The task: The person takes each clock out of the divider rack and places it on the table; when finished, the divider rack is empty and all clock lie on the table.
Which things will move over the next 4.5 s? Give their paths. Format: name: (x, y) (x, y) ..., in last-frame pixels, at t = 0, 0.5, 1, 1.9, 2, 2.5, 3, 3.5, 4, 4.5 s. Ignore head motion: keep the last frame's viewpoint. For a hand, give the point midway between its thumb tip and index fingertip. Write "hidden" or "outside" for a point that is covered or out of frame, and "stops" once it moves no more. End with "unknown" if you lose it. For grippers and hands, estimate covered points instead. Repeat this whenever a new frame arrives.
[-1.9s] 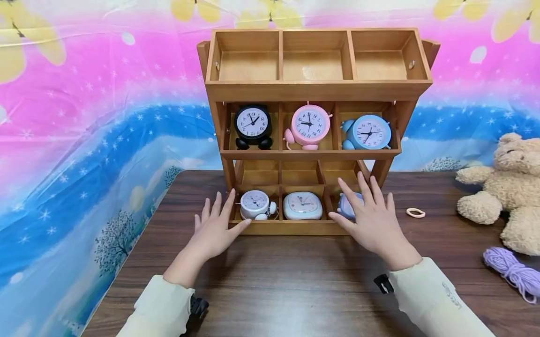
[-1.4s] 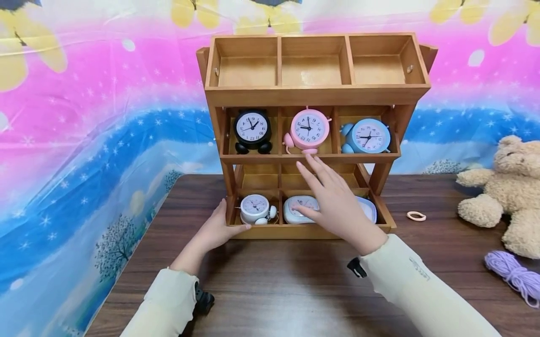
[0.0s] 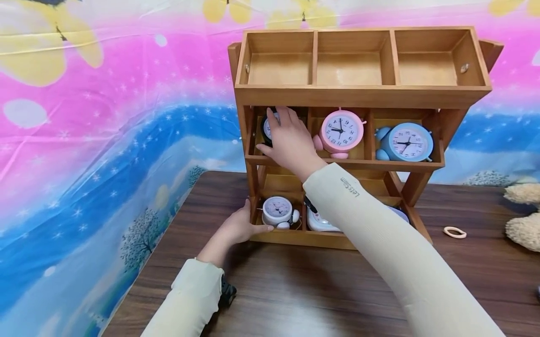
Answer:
black twin-bell alarm clock: (274, 128) (276, 127) (276, 126) (277, 128) (277, 127) (278, 127) (281, 123) (283, 120) (281, 125) (281, 175)
right hand: (258, 130) (258, 131) (260, 129) (264, 126) (264, 126) (264, 125) (270, 121) (274, 109) (271, 117) (268, 169)

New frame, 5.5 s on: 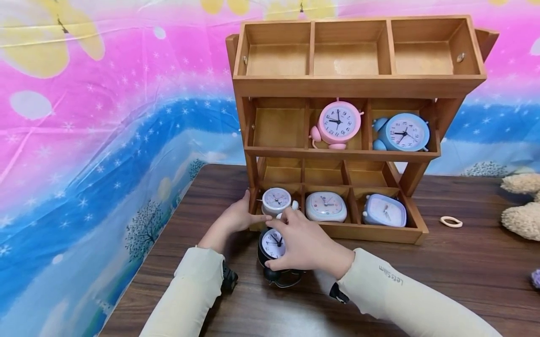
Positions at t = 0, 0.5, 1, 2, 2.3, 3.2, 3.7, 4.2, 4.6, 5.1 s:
right hand: (262, 239) (256, 245) (253, 245) (252, 240) (258, 217) (311, 127) (322, 120) (327, 120) (328, 118) (329, 113)

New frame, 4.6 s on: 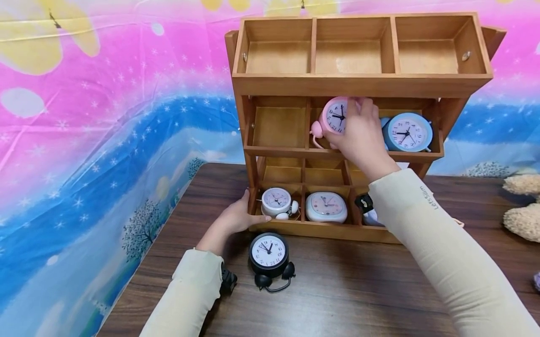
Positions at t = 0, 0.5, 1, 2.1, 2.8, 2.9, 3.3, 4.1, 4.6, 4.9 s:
pink twin-bell alarm clock: (342, 117) (344, 112) (341, 122) (335, 208) (328, 247) (329, 248) (329, 251) stops
right hand: (329, 117) (330, 112) (329, 117) (321, 204) (314, 241) (314, 242) (314, 244) (312, 249) (310, 241) (319, 215)

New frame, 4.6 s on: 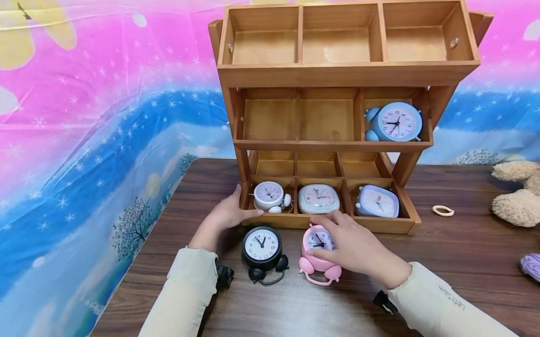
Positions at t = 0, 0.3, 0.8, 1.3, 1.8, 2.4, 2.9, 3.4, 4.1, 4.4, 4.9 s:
blue twin-bell alarm clock: (397, 123) (397, 123) (397, 123) (397, 122) (398, 122) (398, 121) (399, 118) (402, 116) (400, 136) (401, 164) (396, 222)
right hand: (303, 233) (311, 208) (340, 158) (367, 120) (375, 118) (374, 116) (376, 110) (382, 103) (381, 126) (380, 157) (373, 211)

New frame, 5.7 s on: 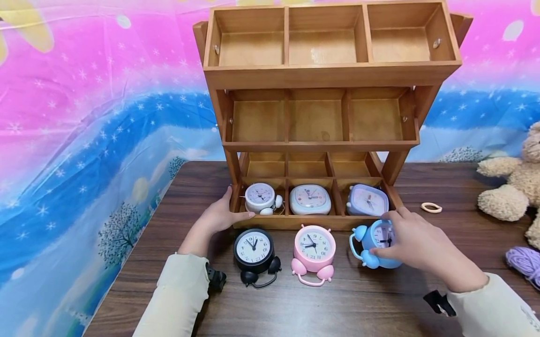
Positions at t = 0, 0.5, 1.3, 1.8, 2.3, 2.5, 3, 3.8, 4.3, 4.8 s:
right hand: (365, 233) (367, 233) (369, 236) (364, 230) (319, 198) (298, 189) (263, 192) (253, 196) (252, 194) (251, 186)

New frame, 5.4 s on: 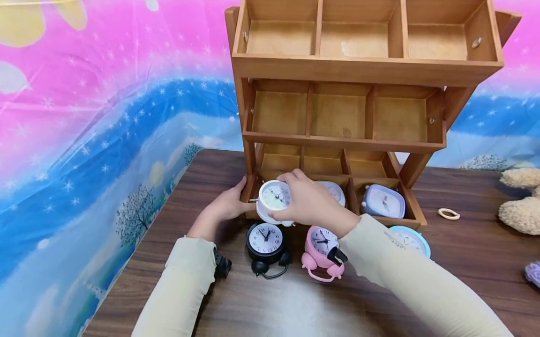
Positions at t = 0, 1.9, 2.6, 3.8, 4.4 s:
white twin-bell alarm clock: (275, 199) (249, 296) (251, 290) stops
right hand: (269, 196) (242, 289) (243, 281) (289, 195) (312, 194)

